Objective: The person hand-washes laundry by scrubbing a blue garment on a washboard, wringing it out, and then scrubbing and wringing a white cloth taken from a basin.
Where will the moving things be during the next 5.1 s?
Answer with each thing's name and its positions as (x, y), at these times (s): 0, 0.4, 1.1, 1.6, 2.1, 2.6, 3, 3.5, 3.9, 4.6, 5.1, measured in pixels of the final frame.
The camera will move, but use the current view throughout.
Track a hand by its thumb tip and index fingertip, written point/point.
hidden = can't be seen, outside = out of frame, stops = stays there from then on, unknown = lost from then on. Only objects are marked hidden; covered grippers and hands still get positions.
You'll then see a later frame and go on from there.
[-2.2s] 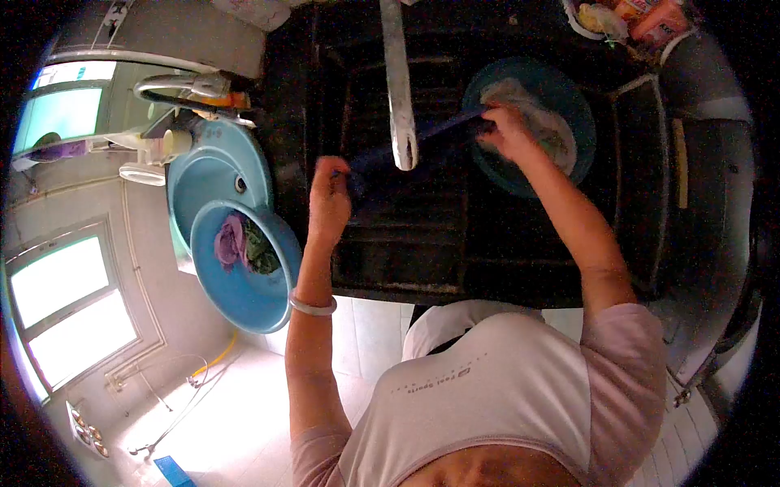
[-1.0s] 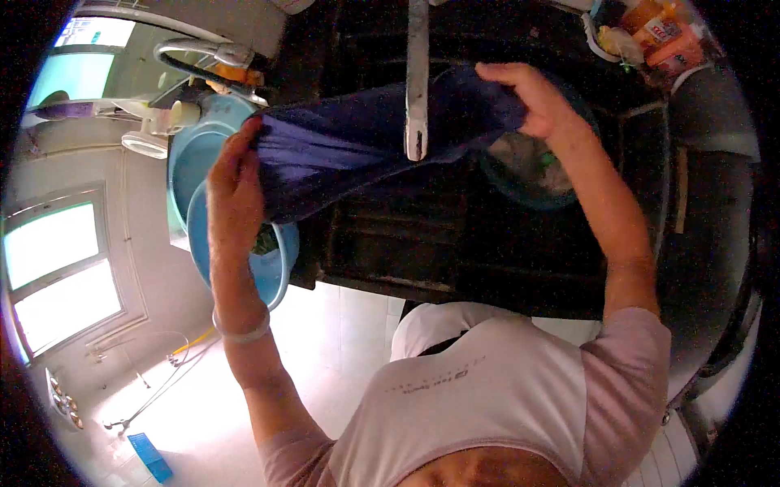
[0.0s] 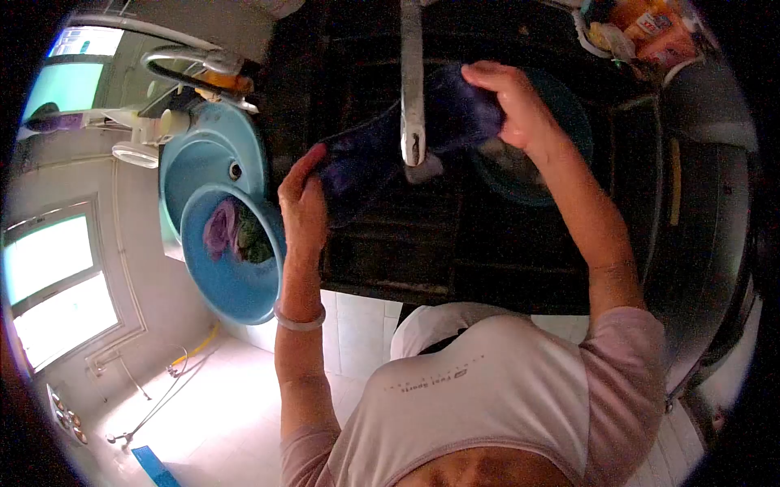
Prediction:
dark blue garment: (396, 144) (403, 166) (437, 184) (512, 174) (475, 200) (486, 207) (500, 224) (415, 214) (403, 233) (387, 243) (186, 299)
left hand: (321, 178)/(322, 150) (362, 173)/(340, 143) (424, 221)/(398, 179) (512, 207)/(513, 167) (468, 166)/(450, 141) (498, 176)/(484, 149) (525, 239)/(513, 212) (419, 193)/(439, 191) (443, 195)/(429, 207) (405, 191)/(387, 202) (130, 319)/(142, 310)
right hand: (467, 68)/(459, 74) (433, 116)/(430, 104) (460, 214)/(438, 185) (537, 149)/(521, 144) (495, 207)/(466, 208) (489, 196)/(470, 191) (509, 178)/(478, 189) (422, 233)/(428, 231) (399, 286)/(398, 280) (415, 288)/(402, 288) (536, 149)/(538, 144)

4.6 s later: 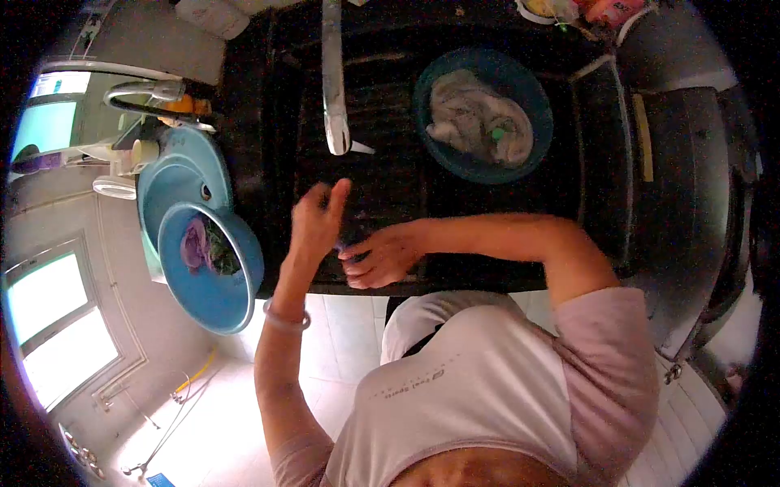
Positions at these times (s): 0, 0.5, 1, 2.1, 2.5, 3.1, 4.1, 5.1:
dark blue garment: (342, 239) (160, 312) (204, 279) (210, 271) stops
grey-white cloth with striped edge: (502, 128) (502, 128) (502, 128) (503, 126) (520, 134) (489, 129) (403, 200) (362, 179)
small green soap piece: (497, 134) hidden hidden hidden hidden hidden hidden (450, 115)
left hand: (345, 184)/(334, 198) (114, 335)/(127, 328) (173, 278)/(172, 288) (423, 204)/(425, 193) (491, 188)/(491, 174) (432, 144)/(433, 144) (353, 211)/(362, 199) (326, 201)/(340, 189)
right hand: (374, 279)/(360, 281) (495, 127)/(498, 122) (505, 135)/(505, 123) (490, 163)/(495, 156) (531, 163)/(531, 153) (511, 127)/(501, 98) (437, 187)/(434, 178) (422, 103)/(434, 110)

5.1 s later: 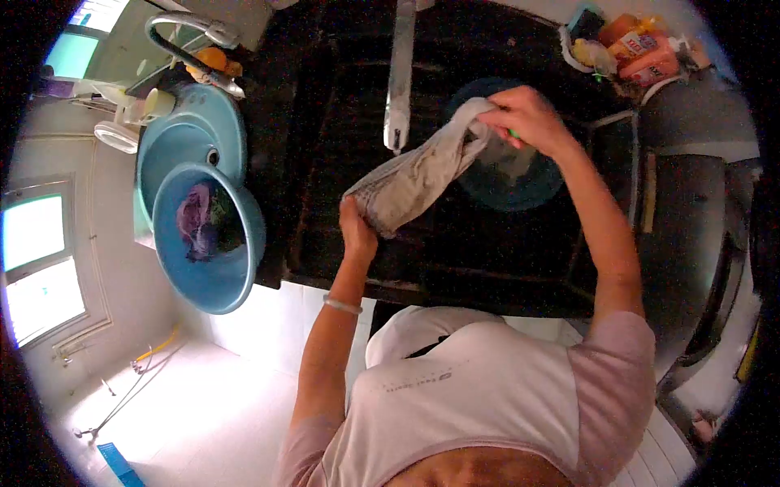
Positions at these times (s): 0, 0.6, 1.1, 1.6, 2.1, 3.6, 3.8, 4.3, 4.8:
grey-white cloth with striped edge: (420, 174) (365, 162) (370, 164) (372, 169) (367, 181) (373, 192) (377, 185) (374, 191) (371, 185)
left hand: (347, 194)/(361, 185) (350, 228)/(333, 217) (359, 226)/(341, 220) (354, 236)/(335, 224) (360, 247)/(340, 230) (372, 270)/(369, 257) (376, 265)/(370, 253) (376, 250)/(361, 246) (371, 244)/(360, 241)
right hand: (483, 116)/(490, 126) (361, 200)/(357, 191) (355, 155)/(356, 149) (365, 152)/(361, 144) (362, 139)/(359, 131) (367, 134)/(369, 132) (360, 200)/(361, 198) (366, 169)/(366, 165) (372, 139)/(371, 132)

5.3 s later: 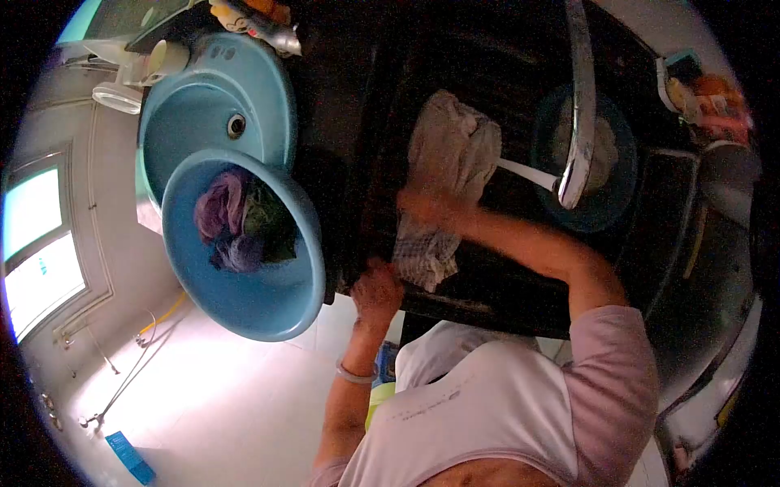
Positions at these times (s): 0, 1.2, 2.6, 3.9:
grey-white cloth with striped edge: (445, 180) (438, 175) (438, 211) (472, 216)
left hand: (397, 272)/(384, 268) (416, 277)/(410, 251) (429, 298)/(438, 283) (441, 238)/(435, 202)
right hand: (420, 163)/(421, 159) (415, 190)/(417, 188) (449, 133)/(449, 131) (430, 152)/(428, 142)

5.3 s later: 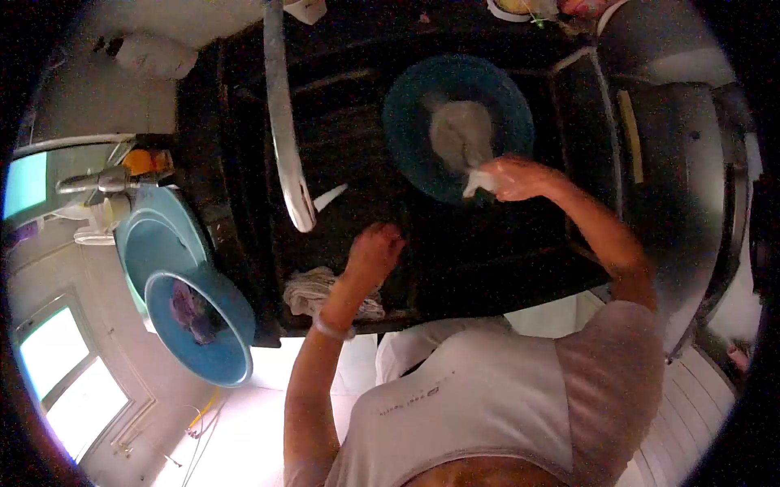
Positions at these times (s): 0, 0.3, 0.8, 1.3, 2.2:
plain white cloth: (464, 144) (497, 157) (477, 137) (470, 123) (477, 91)
left hand: (401, 245)/(396, 238) (482, 172)/(482, 161) (452, 116)/(457, 102) (464, 159)/(462, 123) (476, 171)/(482, 130)
right hand: (499, 196)/(486, 184) (520, 189)/(512, 146) (498, 144)/(500, 119) (478, 142)/(487, 117) (550, 159)/(555, 146)

